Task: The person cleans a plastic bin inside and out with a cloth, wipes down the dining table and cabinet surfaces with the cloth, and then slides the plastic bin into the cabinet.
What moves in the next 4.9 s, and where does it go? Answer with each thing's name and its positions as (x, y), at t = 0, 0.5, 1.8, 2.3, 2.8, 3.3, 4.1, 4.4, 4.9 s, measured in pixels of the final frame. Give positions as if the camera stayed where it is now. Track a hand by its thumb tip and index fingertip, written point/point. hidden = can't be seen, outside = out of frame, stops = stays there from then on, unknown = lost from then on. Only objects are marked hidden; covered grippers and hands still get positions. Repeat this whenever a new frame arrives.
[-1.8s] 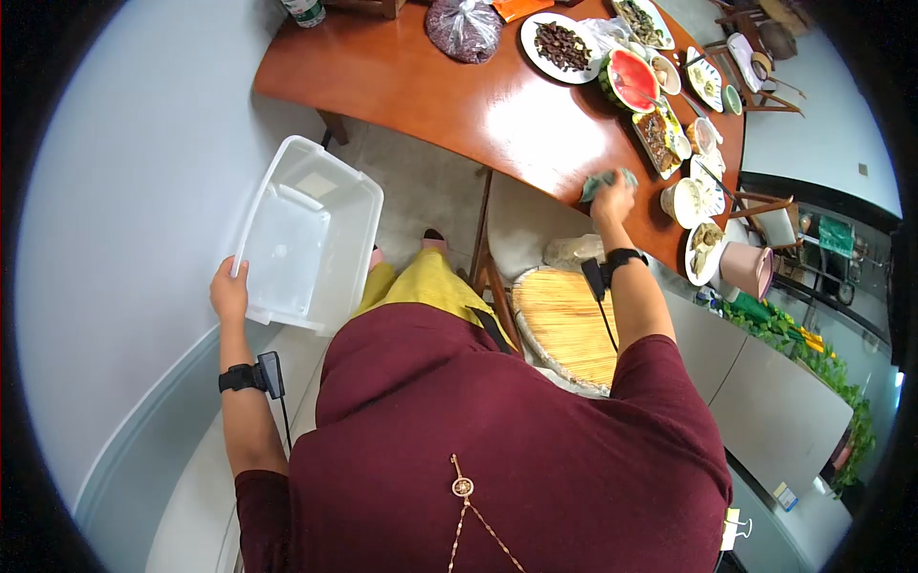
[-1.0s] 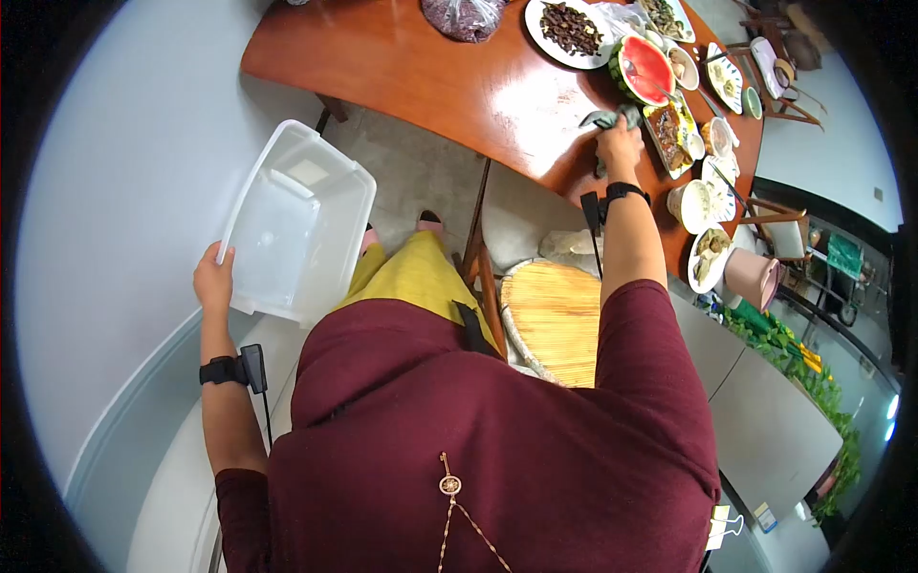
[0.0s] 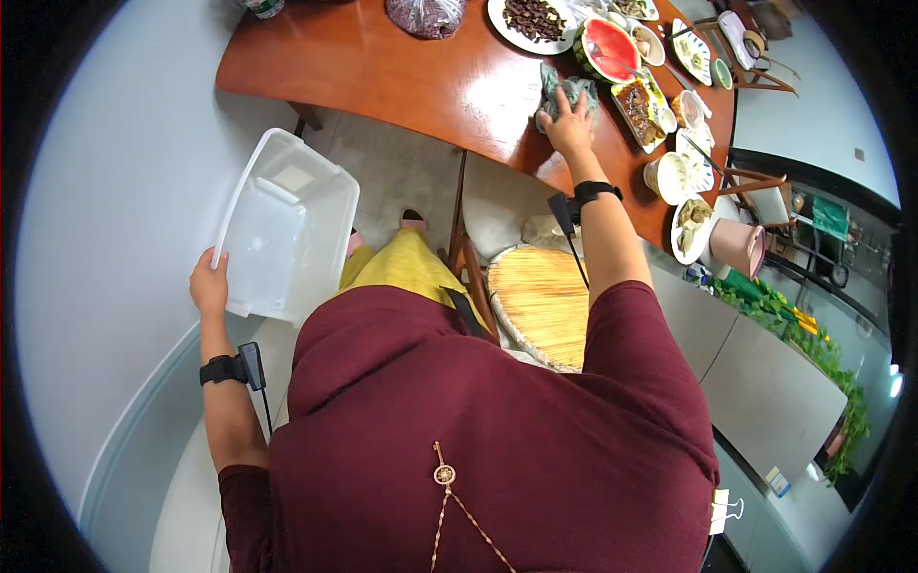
translucent white plastic bin: (285, 226) (286, 227) (267, 238) (269, 240) (262, 246) (257, 237) (271, 239) (272, 235) (269, 228)
gray-green cleaning cloth: (567, 97) (622, 147) (398, 102) (318, 82) (332, 38) (468, 120) (262, 75) (283, 82) (433, 115)
left hand: (223, 253)/(214, 249) (223, 254)/(212, 251) (225, 278)/(216, 277) (232, 284)/(224, 283) (230, 290)/(224, 289) (227, 280)/(222, 280) (245, 282)/(238, 279) (242, 274)/(235, 271) (235, 270)/(230, 269)
right hand: (543, 111)/(563, 88) (610, 157)/(620, 155) (413, 139)/(397, 109) (332, 109)/(302, 104) (343, 57)/(325, 43) (487, 155)/(461, 128) (275, 94)/(251, 94) (308, 102)/(276, 100) (460, 147)/(425, 134)

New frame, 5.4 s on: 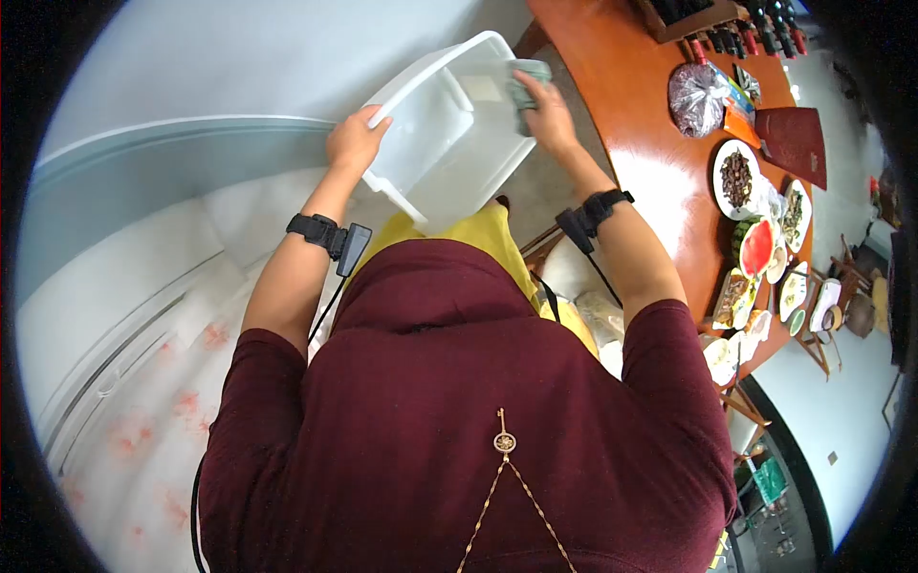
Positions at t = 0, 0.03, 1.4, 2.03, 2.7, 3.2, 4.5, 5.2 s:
translucent white plastic bin: (452, 132) (451, 131) (452, 186) (420, 224) (391, 248) (363, 272) (318, 324) (307, 325)
gray-green cleaning cloth: (528, 89) (507, 92) (436, 252) (370, 269) (341, 289) (266, 293) (239, 275) (237, 276)
left hand: (388, 119)/(379, 110) (390, 119)/(381, 110) (390, 165)/(385, 154) (359, 218)/(357, 213) (341, 240)/(342, 240) (314, 277)/(318, 278) (289, 319)/(288, 308) (285, 321)/(284, 314)
right hand: (532, 114)/(517, 75) (513, 118)/(499, 76) (438, 257)/(433, 250) (361, 274)/(358, 263) (341, 293)/(341, 283) (276, 303)/(270, 287) (254, 278)/(247, 271) (252, 282)/(246, 273)

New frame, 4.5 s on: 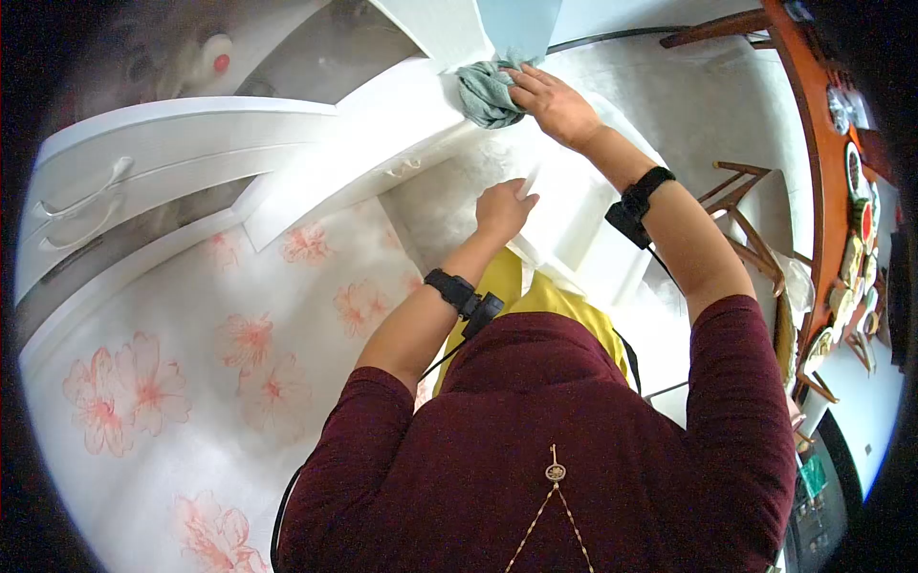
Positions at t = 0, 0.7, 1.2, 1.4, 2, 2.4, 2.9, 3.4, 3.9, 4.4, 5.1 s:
translucent white plastic bin: (594, 208) (574, 206) (564, 197) (556, 213) (533, 203) (534, 199) (558, 204) (573, 228) (577, 219) stops
gray-green cleaning cloth: (491, 95) (479, 98) (340, 164) (393, 137) (311, 185) (269, 219) (355, 155) (514, 82) (459, 113) (437, 119) (475, 100)
left hand: (536, 195)/(522, 185) (525, 199)/(514, 192) (512, 207)/(502, 193) (508, 206)/(497, 198) (489, 207)/(478, 197) (492, 224)/(483, 207) (500, 212)/(487, 210) (524, 211)/(512, 203) (523, 211)/(512, 200) (520, 210)/(507, 199) (518, 210)/(503, 197)
right hand: (530, 102)/(514, 90) (519, 109)/(501, 97) (363, 166)/(346, 161) (429, 140)/(410, 134) (331, 187)/(316, 183) (285, 226)/(275, 220) (386, 163)/(366, 157) (541, 99)/(532, 83) (489, 135)/(468, 123) (469, 134)/(442, 130) (514, 115)/(487, 106)

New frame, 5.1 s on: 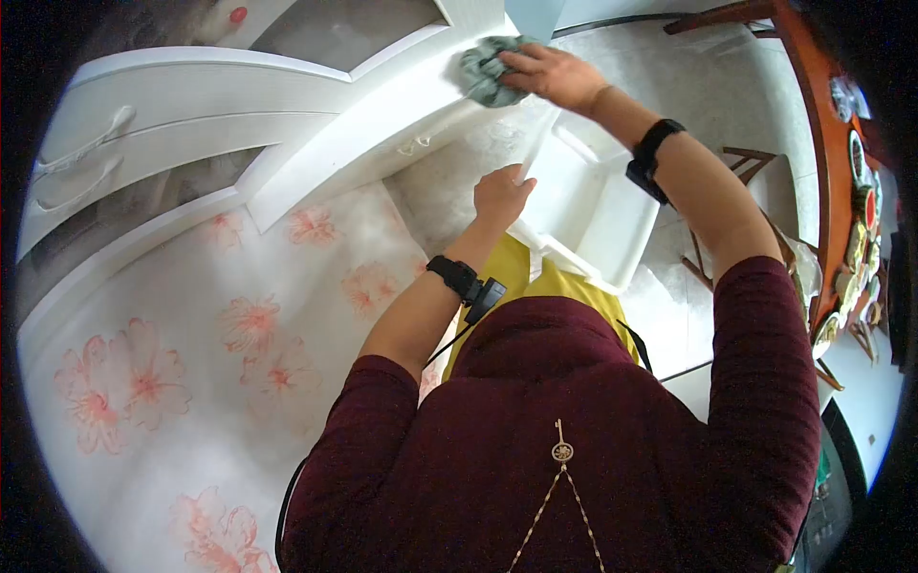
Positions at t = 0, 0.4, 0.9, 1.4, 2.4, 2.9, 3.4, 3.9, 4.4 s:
translucent white plastic bin: (590, 193) (585, 188) (580, 191) (586, 187) (615, 169) (655, 143) (715, 111) (679, 138) (678, 174)
gray-green cleaning cloth: (493, 72) (499, 61) (510, 64) (503, 65) (692, 191) (691, 309) (693, 356) (667, 382) (636, 396)
left hand: (535, 184)/(519, 171) (533, 182)/(516, 169) (531, 183)/(516, 172) (532, 178)/(518, 161) (553, 142)/(547, 141) (607, 108)/(594, 101) (680, 74)/(668, 69) (675, 95)/(663, 85) (697, 133)/(693, 118)
right hand: (532, 87)/(506, 77) (519, 90)/(494, 80) (521, 98)/(503, 91) (515, 99)/(494, 95) (706, 207)/(710, 182) (694, 320)/(700, 304) (692, 361)/(697, 350) (663, 393)/(671, 380) (633, 404)/(640, 394)

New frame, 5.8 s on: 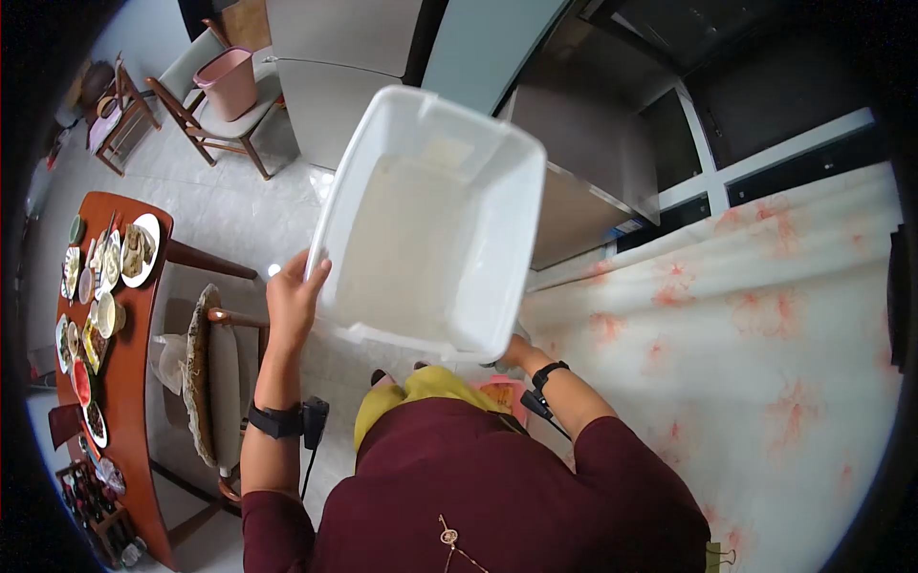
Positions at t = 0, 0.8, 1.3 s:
translucent white plastic bin: (427, 225) (629, 121) (612, 108)
gray-green cleaning cloth: hidden (500, 284) (496, 255)
left hand: (327, 264)/(318, 252) (580, 96)/(565, 98) (584, 95)/(567, 97)
right hand: (495, 349)/(487, 340) (513, 290)/(499, 280) (507, 250)/(494, 245)

